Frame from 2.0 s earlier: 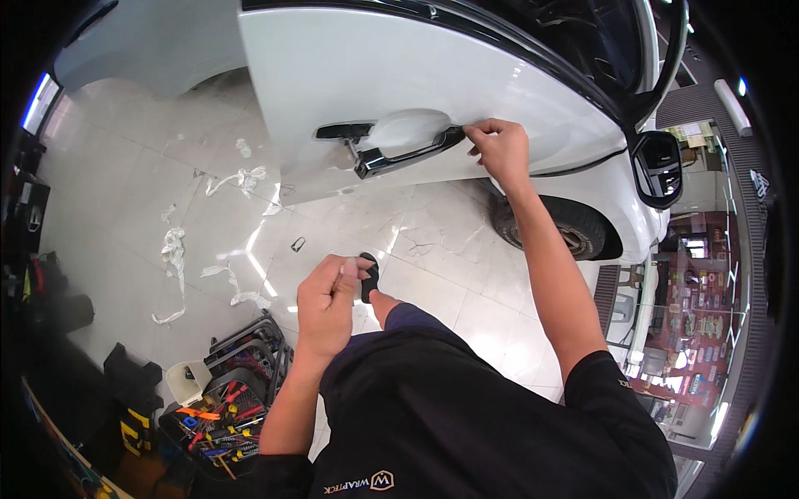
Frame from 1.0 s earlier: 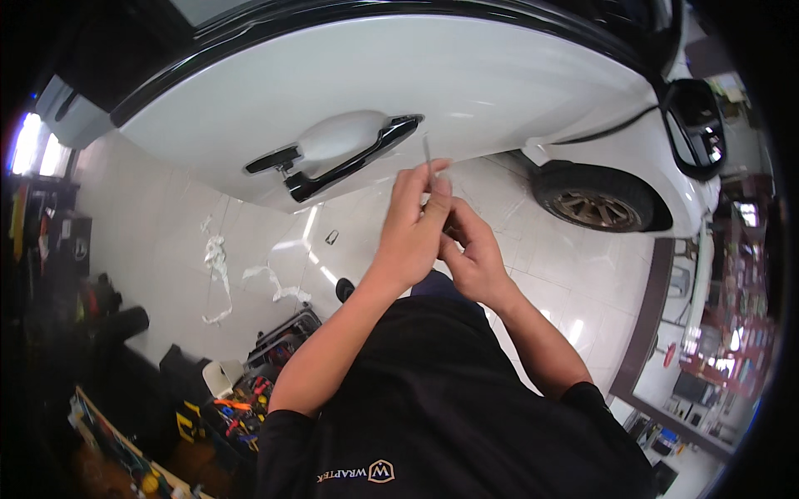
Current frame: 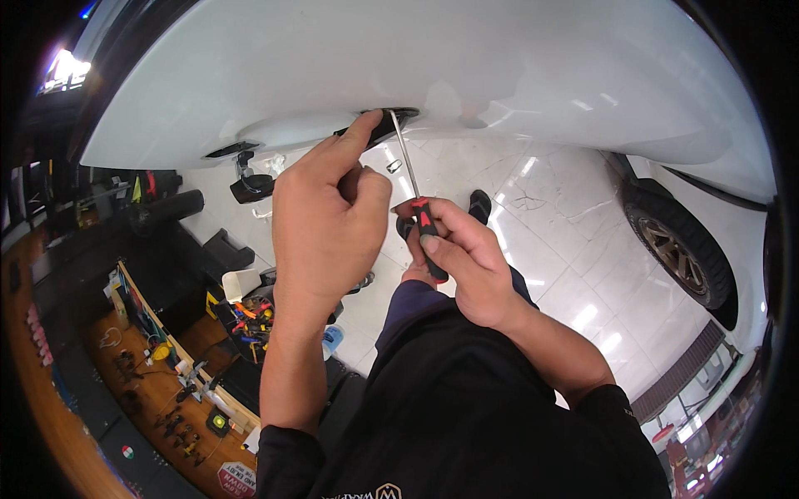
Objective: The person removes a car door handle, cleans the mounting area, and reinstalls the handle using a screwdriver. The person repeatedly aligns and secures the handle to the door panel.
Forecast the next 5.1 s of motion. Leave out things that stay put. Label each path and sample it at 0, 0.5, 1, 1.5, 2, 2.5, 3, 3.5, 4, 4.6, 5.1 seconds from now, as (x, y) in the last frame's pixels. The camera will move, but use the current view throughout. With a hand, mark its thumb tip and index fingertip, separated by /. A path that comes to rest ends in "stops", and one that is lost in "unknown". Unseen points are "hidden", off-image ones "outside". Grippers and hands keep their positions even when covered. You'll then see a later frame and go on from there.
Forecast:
red and black handled screwdriver: (419, 203) (458, 159) (481, 141) (474, 144) (461, 148) (455, 152) (454, 156) (454, 162) (456, 166) (466, 167) (475, 171)
left hand: (369, 174)/(372, 124) (371, 156)/(359, 125) (397, 146)/(374, 118) (382, 118)/(370, 115) (387, 112)/(394, 152) (373, 118)/(390, 148) (373, 118)/(392, 149) (376, 121)/(394, 151) (381, 121)/(398, 154) (384, 125)/(403, 156) (391, 125)/(410, 158)
right hand: (431, 239)/(408, 210) (489, 197)/(469, 144) (511, 174)/(487, 123) (515, 189)/(487, 129) (505, 202)/(481, 131) (500, 198)/(480, 141) (486, 213)/(478, 150) (473, 237)/(482, 156) (488, 220)/(492, 170) (499, 206)/(488, 166) (515, 207)/(499, 162)

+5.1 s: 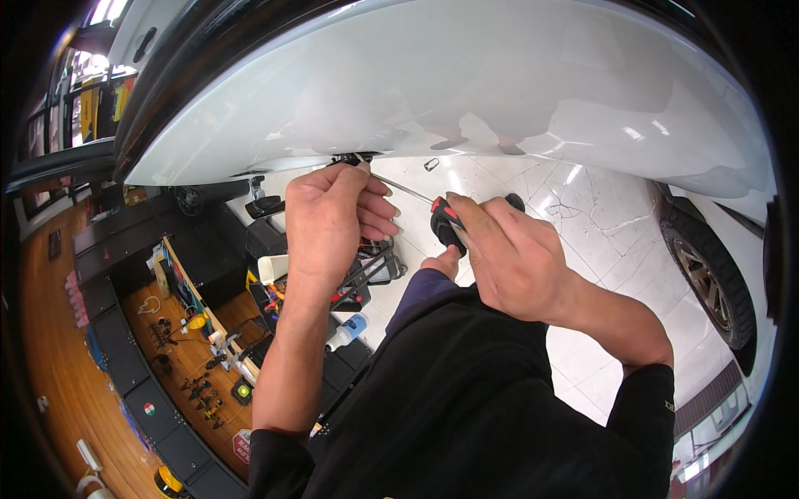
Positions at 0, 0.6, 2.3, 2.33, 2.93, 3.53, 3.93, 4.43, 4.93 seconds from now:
red and black handled screwdriver: (436, 205) (444, 208) (336, 280) (331, 287) (329, 321) (403, 303) (399, 290) (445, 269) (452, 252)
left hand: (362, 164)/(384, 190) (368, 170)/(391, 195) (367, 310)/(371, 307) (360, 309)/(370, 303) (269, 286)/(270, 284) (313, 288)/(320, 291) (276, 265)/(283, 262) (338, 245)/(346, 238) (327, 280)/(333, 274)
right hand: (479, 238)/(455, 198) (483, 249)/(463, 203) (347, 289)/(344, 282) (338, 294)/(336, 287) (327, 318)/(329, 321) (397, 303)/(403, 295) (395, 298)/(403, 285) (436, 278)/(444, 262) (443, 253)/(444, 245)

